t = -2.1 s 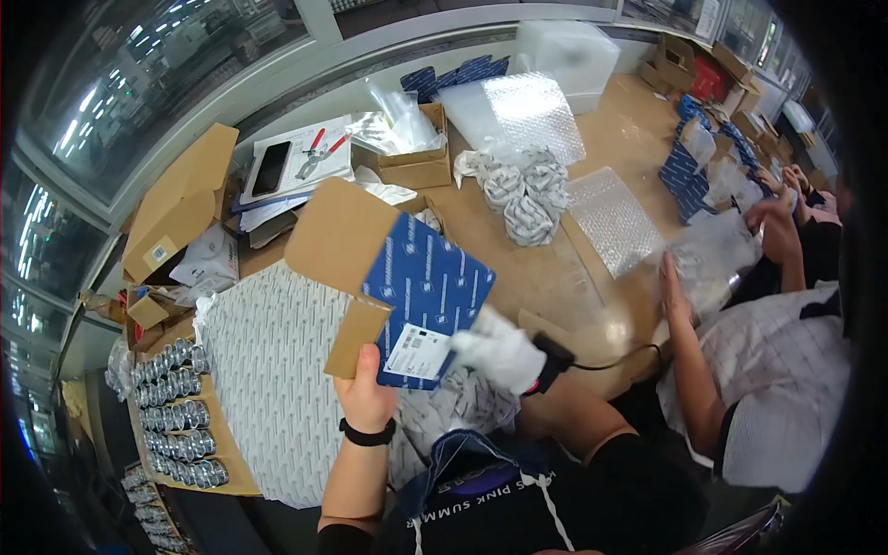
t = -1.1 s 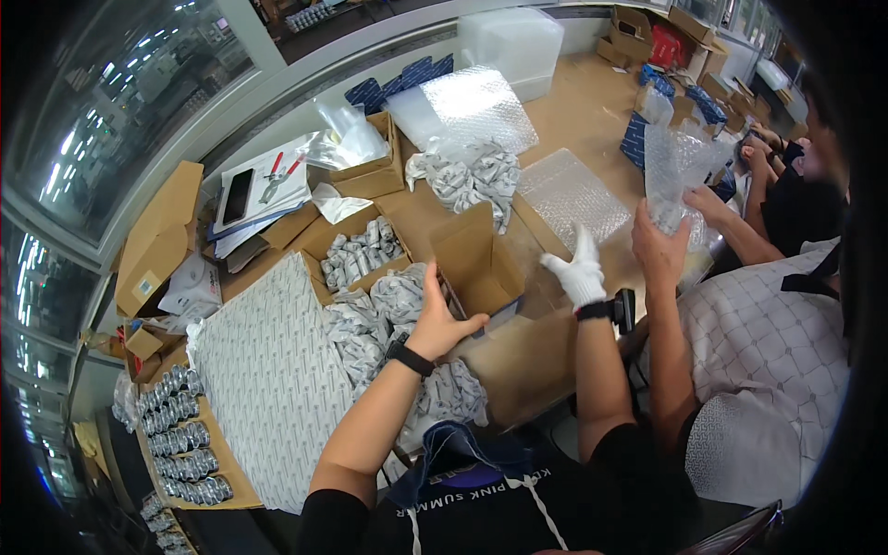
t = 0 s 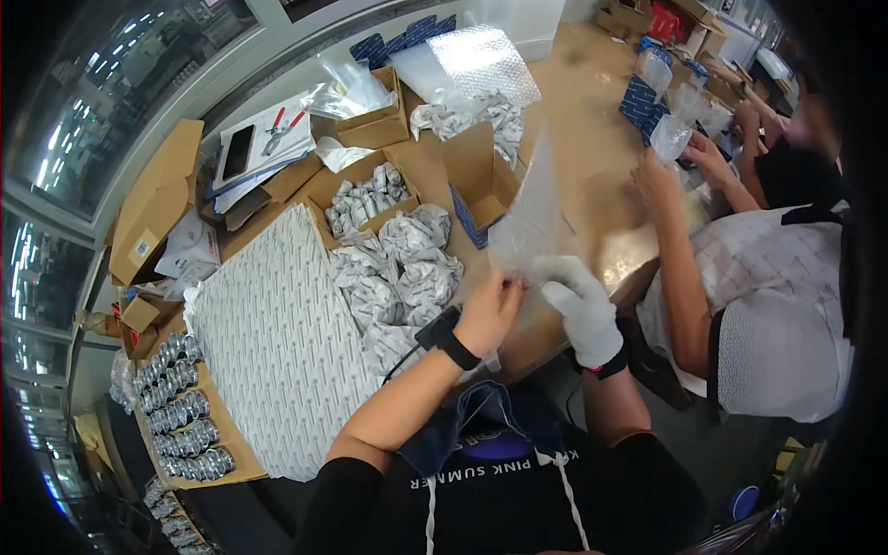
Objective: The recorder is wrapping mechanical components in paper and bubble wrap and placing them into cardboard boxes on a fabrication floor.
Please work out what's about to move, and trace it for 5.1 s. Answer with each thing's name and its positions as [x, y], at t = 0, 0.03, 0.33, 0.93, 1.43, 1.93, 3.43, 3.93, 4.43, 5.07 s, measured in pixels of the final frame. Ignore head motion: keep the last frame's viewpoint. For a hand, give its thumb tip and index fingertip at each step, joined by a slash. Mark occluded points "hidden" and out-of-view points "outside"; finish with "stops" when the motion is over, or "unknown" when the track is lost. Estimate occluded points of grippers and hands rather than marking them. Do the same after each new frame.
clear bubble wrap bag: [529, 222] [529, 231] [520, 312] [445, 273] [417, 293] [461, 288] [494, 293] [502, 292] [518, 297] [509, 309]
left hand: [519, 287]/[516, 274] [513, 286]/[512, 275] [516, 298]/[522, 283] [486, 331]/[468, 302] [489, 335]/[480, 327] [377, 303]/[375, 298] [475, 319]/[475, 317] [455, 311]/[448, 297] [463, 322]/[466, 307] [462, 312]/[440, 300]
right hand: [543, 294]/[540, 270] [547, 294]/[550, 264] [524, 330]/[530, 271] [503, 316]/[499, 299] [479, 317]/[473, 311] [525, 300]/[518, 291] [483, 306]/[478, 302] [521, 293]/[523, 281] [561, 196]/[577, 165] [475, 151]/[484, 140]

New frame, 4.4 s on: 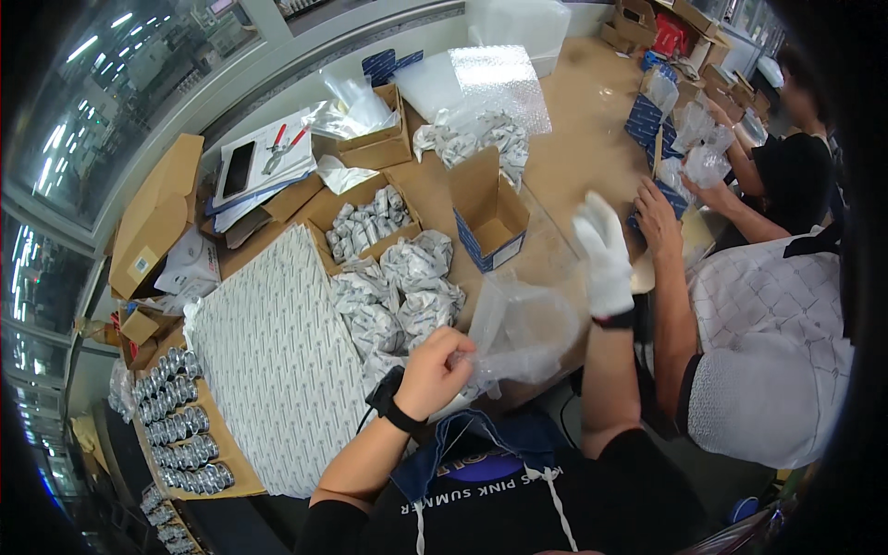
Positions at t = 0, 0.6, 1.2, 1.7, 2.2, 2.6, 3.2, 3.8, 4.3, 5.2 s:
clear bubble wrap bag: [520, 330] [511, 334] [478, 344] [546, 341] [525, 277] [519, 293] [496, 285] [578, 317] [503, 253] [482, 228]
paper-wrapped component: hidden [499, 175] [545, 229] [562, 356] [626, 356] [577, 341] [541, 348] [574, 312] [493, 230] hidden
left hand: [464, 360]/[468, 346] [463, 350]/[442, 337] [439, 358]/[453, 328] [527, 372]/[559, 336] [520, 366]/[534, 320] [566, 359]/[579, 333] [519, 362]/[537, 314] [567, 435]/[617, 413] [499, 358]/[525, 317] [471, 297]/[451, 234]
right hand: [568, 232]/[585, 198] [480, 177]/[489, 165] [537, 219]/[558, 205] [582, 375]/[574, 306] [664, 388]/[648, 316] [605, 344]/[587, 316] [542, 357]/[550, 325] [548, 332]/[579, 279] [455, 241]/[498, 208] [440, 271]/[453, 228]

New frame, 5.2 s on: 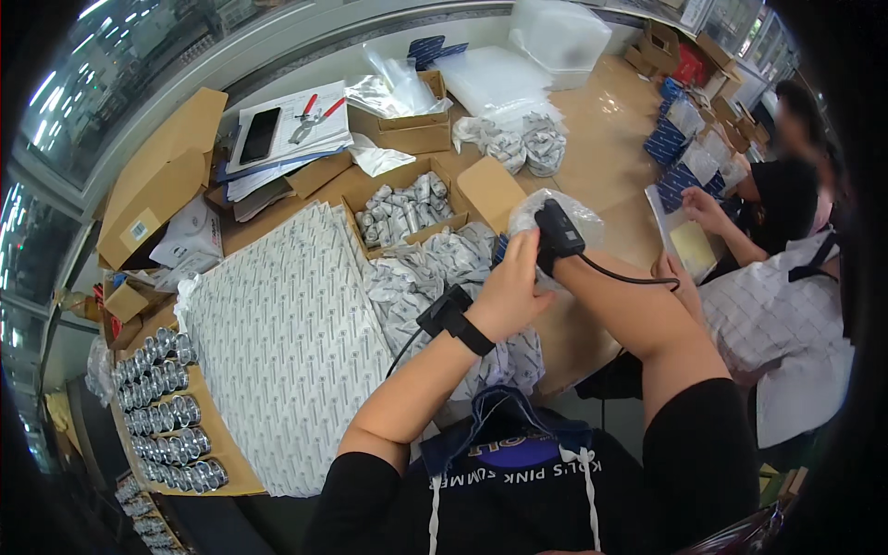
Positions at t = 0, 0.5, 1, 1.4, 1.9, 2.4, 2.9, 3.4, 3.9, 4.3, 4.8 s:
blue printed cardboard box: [502, 229] [502, 229] [502, 229] [525, 249] [665, 174] [654, 182] [654, 182] hidden hidden hidden hidden
clear bubble wrap bag: [555, 229] [523, 229] [548, 254] [543, 226] [678, 160] [669, 161] [669, 161] hidden hidden hidden hidden
left hand: [549, 293]/[538, 230] [527, 272]/[523, 260] [527, 258]/[513, 255] [531, 272]/[519, 240] [465, 340]/[457, 315] [439, 358]/[429, 339] [459, 409]/[457, 388] [497, 482]/[509, 468] [467, 553]/[476, 537] outside [340, 442]/[308, 375]
right hand: [508, 267]/[520, 226] [519, 270]/[515, 254] [609, 237]/[605, 192] [568, 228]/[573, 226] [655, 156]/[665, 138] [517, 223]/[520, 206] [559, 309]/[576, 279] [584, 496]/[591, 478] [566, 547]/[579, 527] outside [643, 371]/[654, 352]

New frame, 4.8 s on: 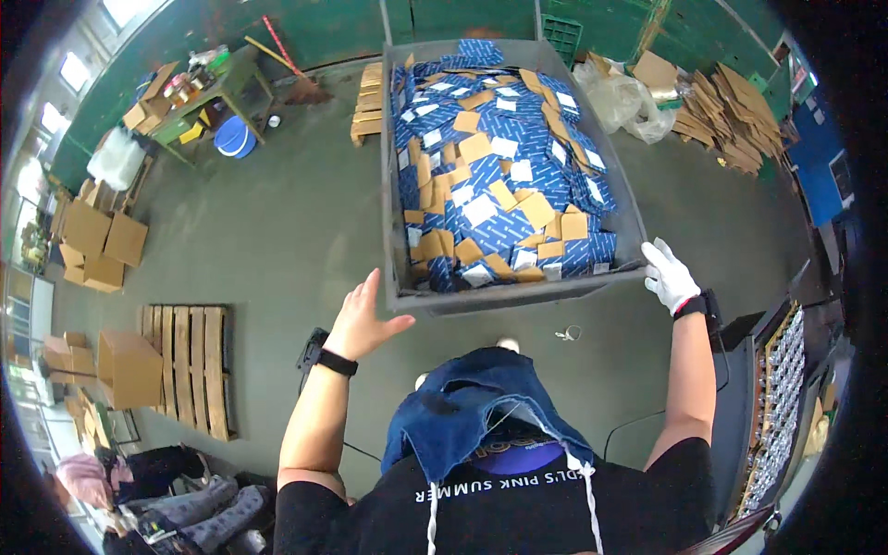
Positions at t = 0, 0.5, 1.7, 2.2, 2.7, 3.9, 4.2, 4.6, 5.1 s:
stack of flat blue boxes: hidden [567, 192] [557, 94] [563, 72] [590, 100] [564, 149] [562, 158] [569, 163] [605, 98]
blue printed cardboard box: hidden [467, 191] [508, 125] [484, 151] [518, 153] [473, 207] [476, 218] [477, 226] [531, 130]
flat blue printed box: hidden hidden [498, 153] [463, 195] [496, 197] [463, 248] [470, 259] [469, 267] [525, 166]
left hand: [407, 327]/[373, 274] [467, 214]/[428, 188] [494, 144]/[489, 141] [474, 193]/[464, 190] [507, 198]/[497, 191] [465, 261]/[456, 247] [468, 272]/[458, 257] [465, 282]/[457, 266] [522, 164]/[514, 155]
right hand: [644, 249]/[653, 241] [589, 195]/[574, 204] [605, 104]/[595, 102] [613, 84]/[600, 75] [627, 109]/[613, 96] [607, 163]/[595, 143] [609, 175]/[597, 155] [615, 182]/[602, 159] [639, 115]/[628, 105]

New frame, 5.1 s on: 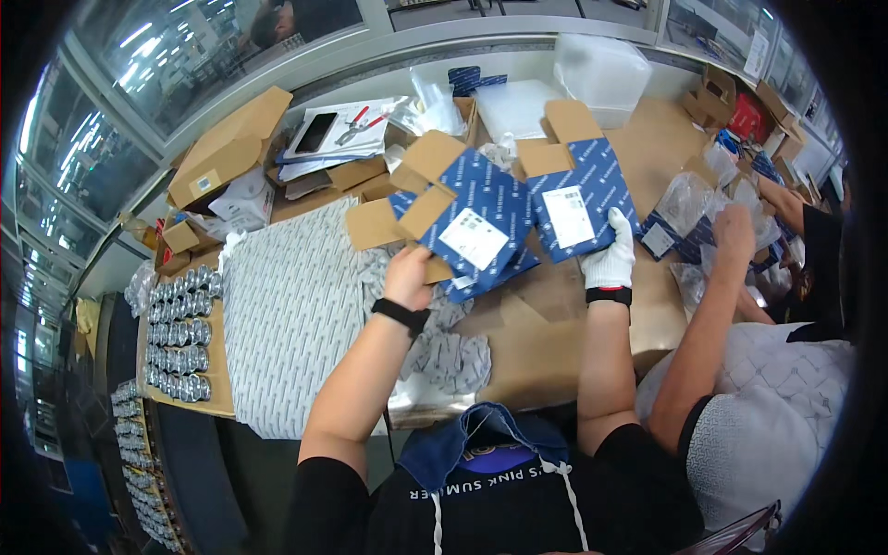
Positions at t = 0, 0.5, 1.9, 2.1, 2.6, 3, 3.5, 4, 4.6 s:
stack of flat blue boxes: [577, 187] [579, 165] stops
blue printed cardboard box: [472, 211] [516, 188] [501, 306] [567, 287] [593, 255] stops
flat blue printed box: [458, 250] [517, 226] stops
clear bubble wrap bag: hidden hidden hidden hidden hidden [494, 97] [516, 95] [387, 111] [405, 251]
left hand: [435, 242]/[437, 232] [496, 196]/[492, 197] [468, 313]/[455, 277] [444, 346]/[449, 311] [398, 351]/[403, 329] [334, 350]/[338, 327] [280, 320]/[282, 309] [344, 281]/[313, 241] [363, 322]/[359, 320]
right hand: [613, 211]/[608, 200] [601, 199]/[601, 201] [522, 305]/[533, 261] [585, 283]/[601, 267] [567, 267]/[599, 241] [485, 115]/[513, 97] [522, 112]/[531, 109] [371, 171]/[371, 162] [400, 319]/[406, 286]

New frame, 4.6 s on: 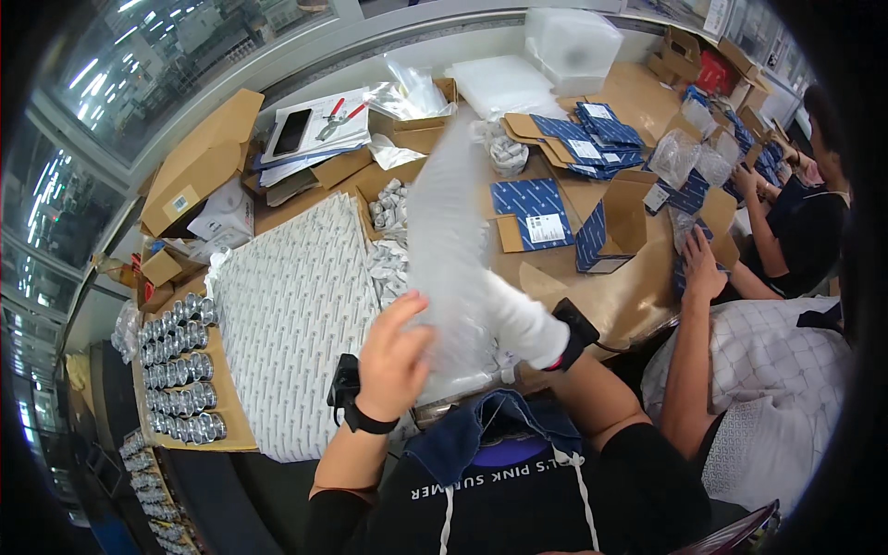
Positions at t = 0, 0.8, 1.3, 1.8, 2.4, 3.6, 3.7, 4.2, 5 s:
clear bubble wrap bag: [450, 243] [485, 250] [460, 241] [465, 258] [449, 249] [448, 253] [445, 254] [446, 249] [266, 330]
left hand: [421, 332]/[419, 330] [499, 327]/[490, 295] [482, 284]/[481, 274] [519, 334]/[501, 298] [499, 320]/[495, 311] [486, 309]/[483, 296] [485, 308]/[481, 298] [396, 278]/[389, 272] [204, 397]/[195, 382]
right hand: [462, 320]/[449, 281] [506, 293]/[503, 279] [483, 337]/[492, 280] [524, 271]/[513, 275] [501, 305]/[503, 287] [487, 320]/[493, 315] [490, 316]/[494, 312] [554, 275]/[545, 273] [478, 310]/[484, 252]

